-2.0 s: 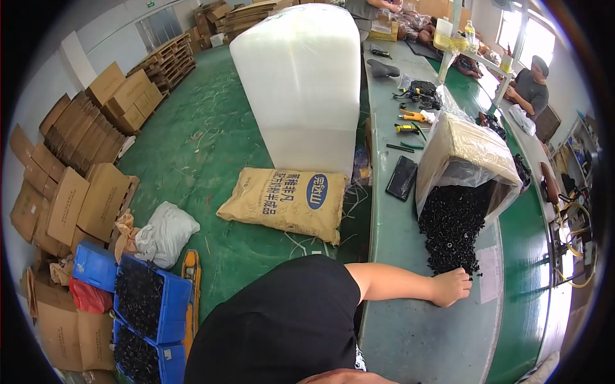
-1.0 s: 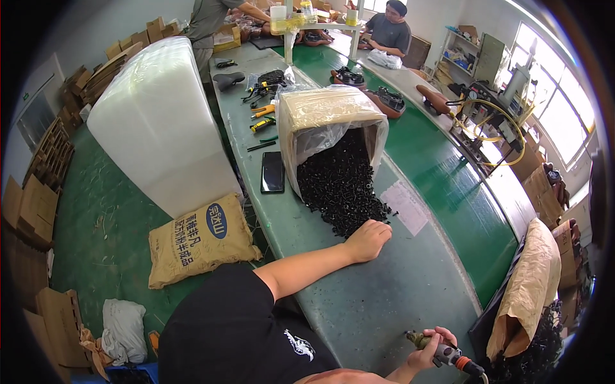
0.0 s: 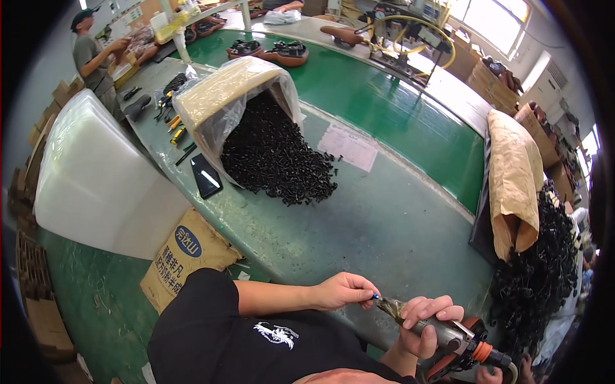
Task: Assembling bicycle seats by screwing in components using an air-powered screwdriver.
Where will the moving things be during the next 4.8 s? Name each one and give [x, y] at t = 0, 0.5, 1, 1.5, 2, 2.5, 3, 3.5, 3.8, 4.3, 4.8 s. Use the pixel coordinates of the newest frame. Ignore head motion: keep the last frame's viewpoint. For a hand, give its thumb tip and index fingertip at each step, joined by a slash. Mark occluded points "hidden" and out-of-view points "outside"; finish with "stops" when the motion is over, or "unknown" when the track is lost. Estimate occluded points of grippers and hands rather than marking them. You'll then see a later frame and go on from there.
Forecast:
air-powered screwdriver: [444, 333] [440, 332] [443, 340] [462, 359] [456, 367] [406, 334] [458, 346] [425, 321] [412, 314] [422, 297] [452, 336]
brown and black bicycle seat: [454, 357] [454, 357] [454, 357] [454, 357] [462, 342] [397, 296] [396, 294] [392, 281] [378, 277] [369, 285] [387, 289]
small black screw: [373, 297] [370, 303] [392, 300] [404, 350] [396, 379] [406, 353] [421, 300] [388, 266] hidden hidden hidden
left hand: [369, 292]/[377, 296] [363, 302]/[371, 304] [361, 285]/[374, 276] [356, 247]/[357, 245] [359, 251]/[360, 248] [376, 283]/[390, 260] [370, 279]/[379, 259] [371, 284]/[377, 267] [375, 286]/[380, 268] [377, 285]/[379, 269] [342, 241]/[341, 230]
right hand: [427, 329]/[442, 314] [424, 324]/[438, 312] [418, 329]/[431, 321] [452, 344]/[458, 343] [441, 358]/[447, 357] [378, 350]/[385, 341] [439, 343]/[461, 329] [397, 303]/[414, 292] [390, 303]/[407, 295] [384, 280]/[396, 274] [432, 332]/[455, 319]

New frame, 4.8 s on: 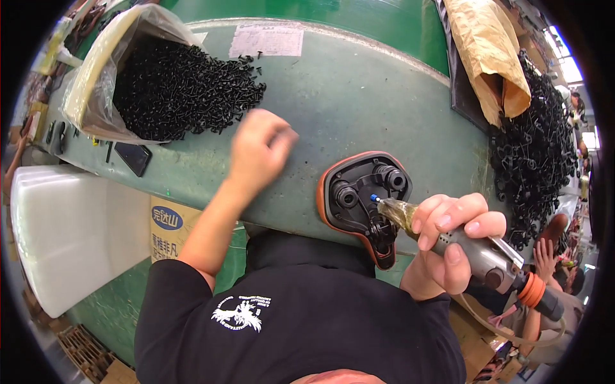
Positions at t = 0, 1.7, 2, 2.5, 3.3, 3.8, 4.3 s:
air-powered screwdriver: [478, 257] [484, 252] [468, 234] [501, 258] [448, 224] [494, 268] [499, 280]
brown and black bicycle seat: [365, 200] [404, 207] [387, 195] [419, 176] outside stops
brown and black bicycle seat: hidden [494, 227] [494, 227] [494, 227] [440, 189] [393, 183] [393, 183]
small black screw: hidden hidden hidden hidden hidden [320, 160] [380, 216]
left hand: [295, 145]/[287, 133] [374, 187]/[389, 171] [379, 192]/[382, 170] [357, 145]/[368, 130] [245, 104]/[240, 102] [312, 146]/[322, 150] [371, 219]/[386, 211]
right hand: [448, 252]/[477, 229] [443, 222]/[468, 213] [415, 198]/[437, 191] [476, 233]/[495, 222] [419, 233]/[424, 225] [467, 271]/[480, 245] [463, 279]/[496, 265]

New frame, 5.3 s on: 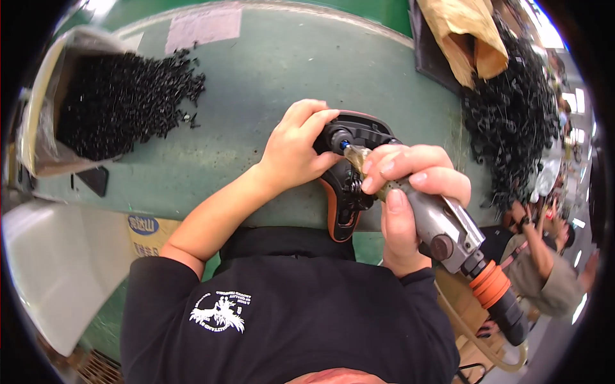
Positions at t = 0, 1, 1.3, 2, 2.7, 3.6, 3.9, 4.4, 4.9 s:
air-powered screwdriver: [442, 235] [443, 246] [463, 246] [483, 294] [495, 269] [449, 192] [495, 234] [476, 214] [390, 206]
brown and black bicycle seat: [351, 163] [347, 172] [342, 168] [342, 168] [352, 176] [355, 185] [354, 127] outside outside
brown and black bicycle seat: hidden hidden hidden [492, 198] [492, 198] [492, 198] [492, 198] [472, 192] [357, 155]
small black screw: hidden hidden hidden [398, 219] [457, 191] hidden hidden hidden hidden
left hand: [332, 148]/[333, 119] [316, 177]/[309, 155] [192, 129]/[192, 123] [324, 187]/[329, 175] [338, 152]/[369, 125] [357, 161]/[364, 141] [303, 83]/[312, 64] [180, 101]/[176, 93] [200, 112]/[192, 113]
right hand: [388, 192]/[421, 180] [400, 224]/[432, 201] [425, 223]/[459, 206] [457, 296]/[488, 288] [459, 243]/[494, 235] [394, 153]/[411, 140] [473, 203]/[488, 197] [459, 201]/[464, 201] [361, 235]/[365, 220]

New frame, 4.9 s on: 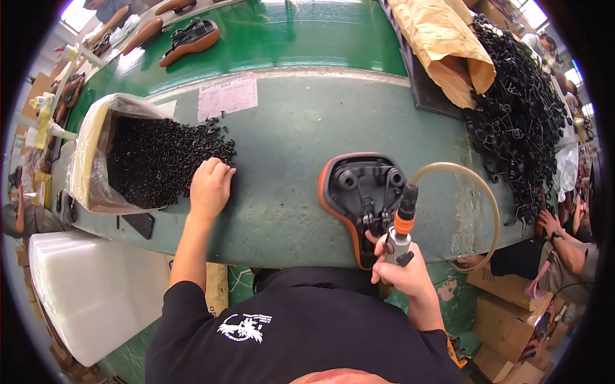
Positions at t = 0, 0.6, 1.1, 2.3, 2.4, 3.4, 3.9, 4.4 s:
air-powered screwdriver: [400, 238] [457, 275] [462, 271] [382, 219] [394, 238] [484, 287] [485, 259] [435, 244]
brown and black bicycle seat: [363, 197] [352, 194] [351, 193] [348, 207] [352, 205] [365, 199] [360, 216] [353, 220]
small black screw: hidden [335, 239] [374, 201] hidden hidden hidden hidden hidden
small black screw: hidden hidden hidden hidden hidden [365, 240] [417, 201] hidden
left hand: [231, 171]/[225, 172] [327, 240]/[339, 232] [338, 200]/[314, 162] [341, 201]/[326, 177] [337, 213]/[327, 189] [359, 239]/[371, 235] [351, 198]/[372, 175] [362, 204]/[364, 184]
right hand: [376, 267]/[378, 254] [415, 284]/[448, 258] [410, 259]/[443, 244] [327, 210]/[327, 190] [343, 227]/[350, 205] [452, 293]/[478, 275] [439, 229]/[463, 218] [388, 212]/[400, 201]

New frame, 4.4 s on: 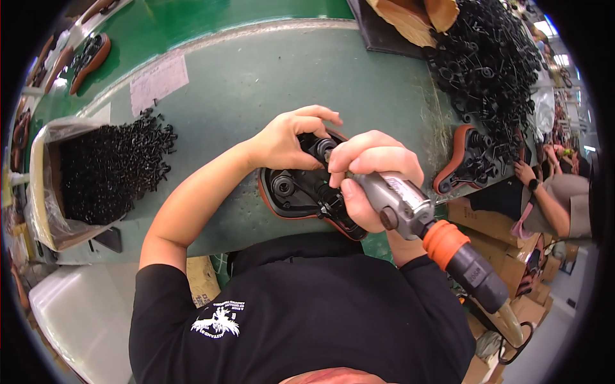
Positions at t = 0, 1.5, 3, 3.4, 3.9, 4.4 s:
air-powered screwdriver: [408, 209] [404, 174] [429, 230] [361, 211] [333, 163] [420, 230]
brown and black bicycle seat: [309, 187] [120, 21] stops
brown and black bicycle seat: [467, 158] [386, 142] [309, 154] [311, 160] [312, 166] [318, 164]
left hand: [320, 165]/[319, 143] [169, 154]/[165, 150] [280, 161]/[274, 131] [282, 159]/[269, 133] [291, 160]/[281, 138] [189, 163]/[180, 155]
right hand: [346, 176]/[356, 164] [375, 194]/[378, 183] [358, 211]/[385, 189] [293, 187]/[306, 170] [270, 155]/[268, 143] [371, 212]/[398, 185]

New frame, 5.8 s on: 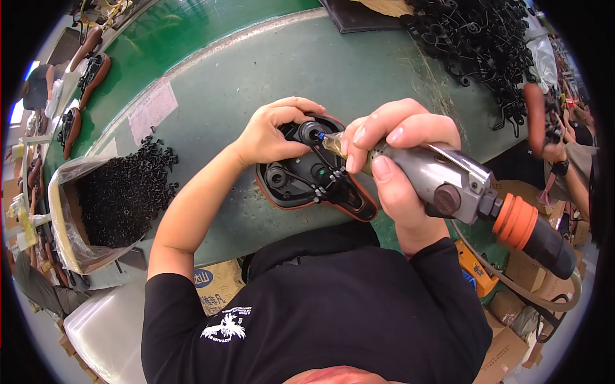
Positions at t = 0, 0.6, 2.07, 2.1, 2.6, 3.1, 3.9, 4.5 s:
air-powered screwdriver: [445, 187] [385, 143] [391, 160] [383, 165] [451, 194] [438, 225] [437, 261] [356, 189]
brown and black bicycle seat: [307, 171] [305, 174] [99, 67] [99, 67] [99, 67] [99, 67] [99, 67] hidden
brown and black bicycle seat: hidden [429, 94] [360, 125] [347, 132] [310, 154] stops
small black screw: hidden hidden hidden hidden hidden hidden [298, 204] [238, 160]
left hand: [304, 150]/[310, 129] [313, 149]/[304, 129] [175, 169]/[170, 170] [175, 168]/[171, 168] [183, 156]/[179, 156] [208, 163]/[210, 157] [288, 207]/[305, 198] [286, 151]/[276, 125]
right hand: [372, 160]/[397, 137] [317, 134]/[320, 123] [375, 187]/[373, 173] [365, 198]/[363, 183] [396, 219]/[401, 185] [405, 235]/[436, 201] [377, 272]/[413, 257] [310, 176]/[326, 140]

